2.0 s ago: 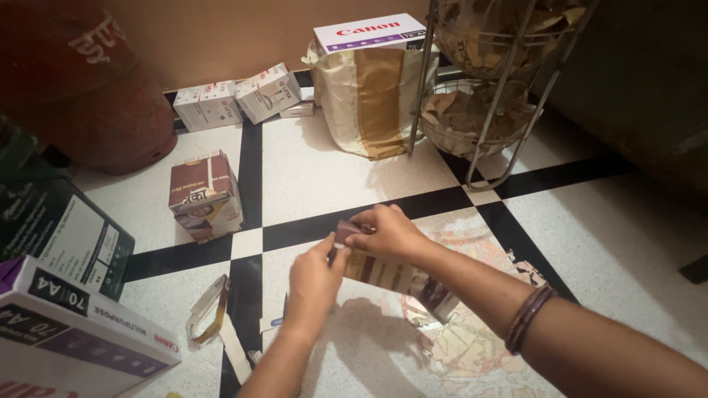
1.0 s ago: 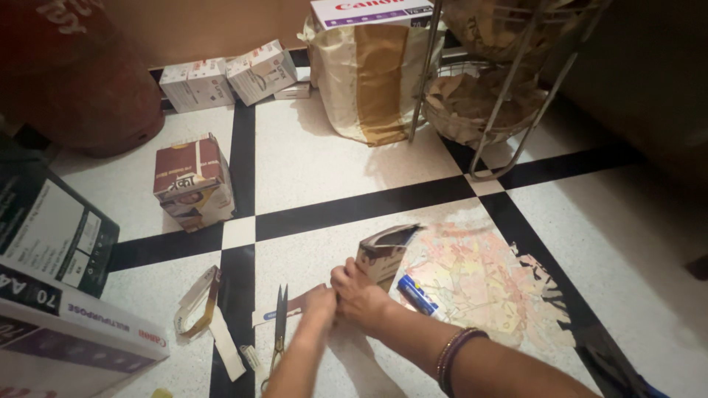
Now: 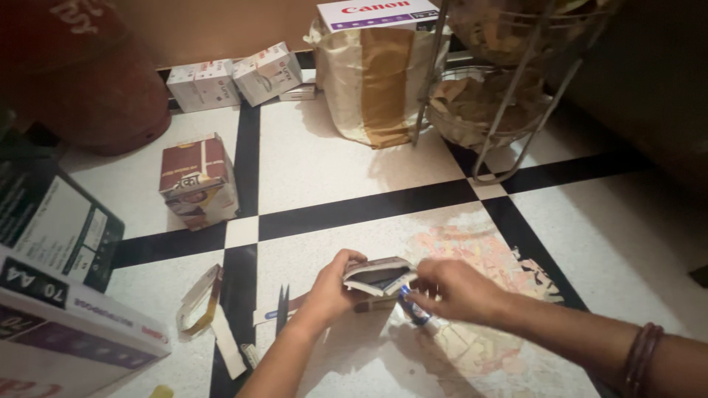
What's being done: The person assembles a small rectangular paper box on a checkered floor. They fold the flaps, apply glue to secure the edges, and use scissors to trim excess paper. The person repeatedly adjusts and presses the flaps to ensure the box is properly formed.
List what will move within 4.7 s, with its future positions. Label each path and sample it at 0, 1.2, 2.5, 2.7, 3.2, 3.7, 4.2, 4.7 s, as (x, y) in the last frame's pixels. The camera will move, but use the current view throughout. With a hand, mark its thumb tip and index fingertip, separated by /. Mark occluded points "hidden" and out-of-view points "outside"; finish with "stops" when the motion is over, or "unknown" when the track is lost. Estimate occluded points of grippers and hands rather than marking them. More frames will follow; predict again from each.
left hand: (375, 293)/(366, 263) (371, 286)/(365, 266) (368, 269)/(363, 249) (361, 264)/(340, 235) (347, 258)/(353, 252) (354, 276)/(354, 251) (368, 272)/(352, 253) (364, 298)/(361, 261)
right hand: (411, 301)/(418, 295) (377, 298)/(385, 265) (393, 274)/(392, 258) (393, 273)/(388, 247) (410, 263)/(394, 250) (392, 272)/(390, 266) (390, 266)/(389, 262) (398, 300)/(390, 270)

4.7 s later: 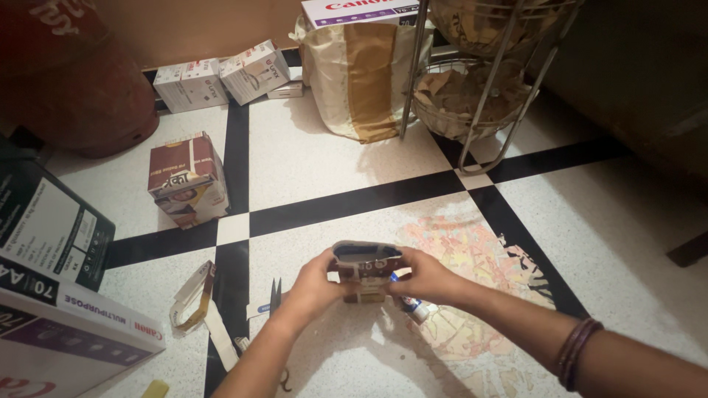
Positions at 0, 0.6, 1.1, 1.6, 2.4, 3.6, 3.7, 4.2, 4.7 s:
narrow maroon and cream paper box: (365, 272) (317, 242) (322, 244) (337, 258) (375, 252) stops
metal scissors with brass handles: (275, 307) (275, 307) (275, 307) (275, 307) (275, 307) (275, 307) (275, 307) (275, 307) (274, 326)
left hand: (355, 289)/(352, 253) (309, 255)/(304, 248) (315, 259)/(309, 257) (336, 272)/(337, 273) (322, 267)/(321, 267) (338, 268)/(343, 271) (337, 268)/(342, 270) (318, 269)/(322, 279) (287, 314)/(267, 318)
right hand: (389, 290)/(380, 261) (397, 243)/(397, 226) (392, 258)/(383, 239) (394, 243)/(390, 228) (424, 235)/(422, 221) (424, 237)/(422, 224) (423, 237)/(422, 224) (424, 231)/(429, 216) (360, 248)/(363, 235)

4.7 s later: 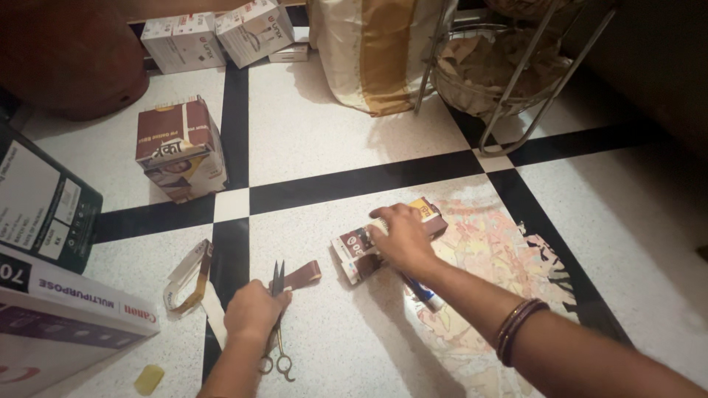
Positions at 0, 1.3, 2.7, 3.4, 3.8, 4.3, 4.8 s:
metal scissors with brass handles: (277, 318) (324, 274) (391, 321) (381, 317) (377, 314) stops
left hand: (288, 297)/(267, 300) (325, 245)/(320, 258) (350, 269)/(350, 278) stops
right hand: (370, 232)/(372, 218) (352, 297)/(353, 288) (398, 361)/(401, 364) (384, 351)/(394, 361) (380, 345)/(391, 355) (378, 340)/(388, 349) (378, 338)/(391, 346)

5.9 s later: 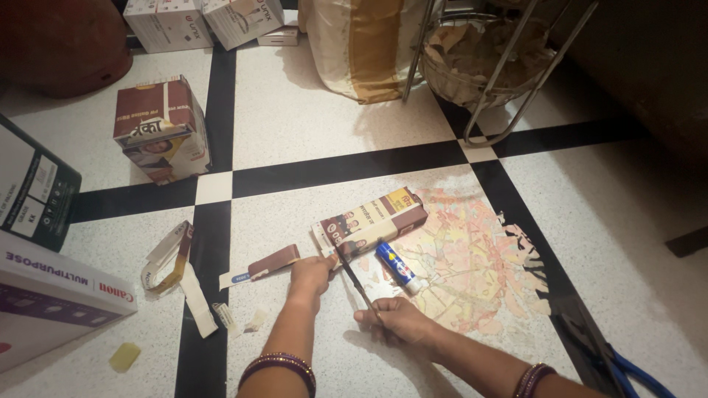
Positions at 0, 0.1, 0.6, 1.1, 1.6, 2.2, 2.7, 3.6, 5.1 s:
metal scissors with brass handles: (358, 287) (358, 287) (359, 279) (359, 281) (357, 284) (359, 285) (357, 280) (357, 275) (353, 263)
left hand: (335, 256)/(336, 267) (335, 257)/(336, 268) (342, 256)/(343, 262) (341, 258)/(344, 262) (340, 260)/(342, 267) (330, 252)/(331, 260) (331, 251)/(333, 254) (334, 250)/(337, 255) (336, 242)/(336, 248)
right hand: (358, 315)/(369, 325) (356, 316)/(368, 325) (357, 305)/(367, 319) (355, 304)/(368, 317) (353, 311)/(366, 319) (353, 314)/(369, 321) (351, 305)/(365, 315) (351, 299)/(365, 307) (345, 282)/(359, 294)

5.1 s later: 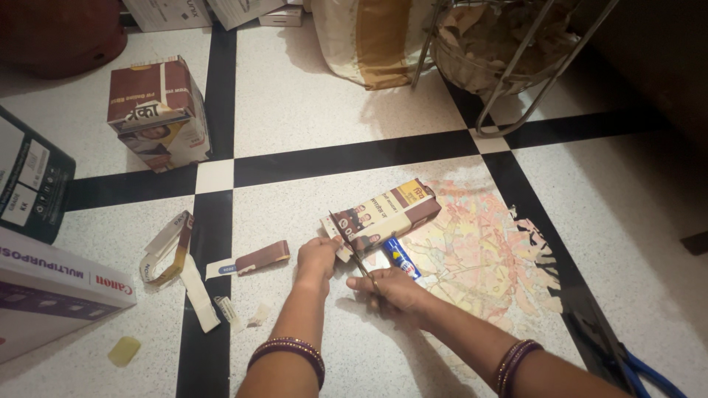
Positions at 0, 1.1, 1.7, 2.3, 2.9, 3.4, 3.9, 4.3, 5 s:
metal scissors with brass handles: (357, 261) (347, 245) (344, 243) (338, 231) (339, 237) (334, 229) (334, 234) (318, 247) (264, 251)
left hand: (339, 237)/(339, 244) (338, 238)/(341, 245) (338, 238)/(340, 242) (337, 238)/(340, 244) (336, 239)/(338, 242) (336, 241)/(340, 244) (334, 244)/(339, 244) (321, 247)/(326, 251) (272, 225)/(265, 238)
right hand: (349, 281)/(363, 294) (348, 267)/(361, 277) (346, 268)/(360, 275) (342, 254)/(354, 269) (340, 259)/(358, 265) (335, 239)/(355, 264) (334, 253)/(357, 260) (330, 284)/(352, 280) (288, 279)/(315, 259)

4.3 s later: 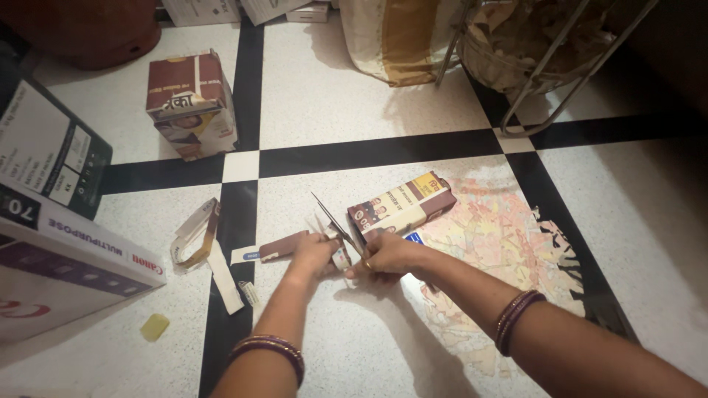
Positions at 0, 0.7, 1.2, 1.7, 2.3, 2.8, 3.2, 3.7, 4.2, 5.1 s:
narrow maroon and cream paper box: (402, 207) (402, 207) (402, 207) (402, 207) (400, 213) (379, 208) (351, 182) (357, 218) stops
metal scissors with brass handles: (341, 232) (289, 234) (275, 217) (274, 228) (282, 218) (284, 212) (274, 228) stops
small trimmed cardboard piece: (340, 255) hidden hidden (258, 229) stops
left hand: (339, 239)/(344, 243) (293, 215)/(285, 228) (300, 212)/(306, 225) (280, 241)/(274, 237) (295, 230)/(285, 221) (307, 228)/(304, 216) (350, 225)/(325, 170) (355, 233)/(350, 194) (349, 229)/(338, 205) (328, 239)/(317, 201)
right hand: (347, 275)/(368, 272) (307, 267)/(332, 250) (302, 265)/(309, 238) (344, 234)/(346, 232) (389, 255)/(364, 200) (383, 229)/(373, 189) (358, 209)/(348, 156) (394, 236)/(347, 207) (389, 225)/(366, 197) (375, 227)/(369, 209)

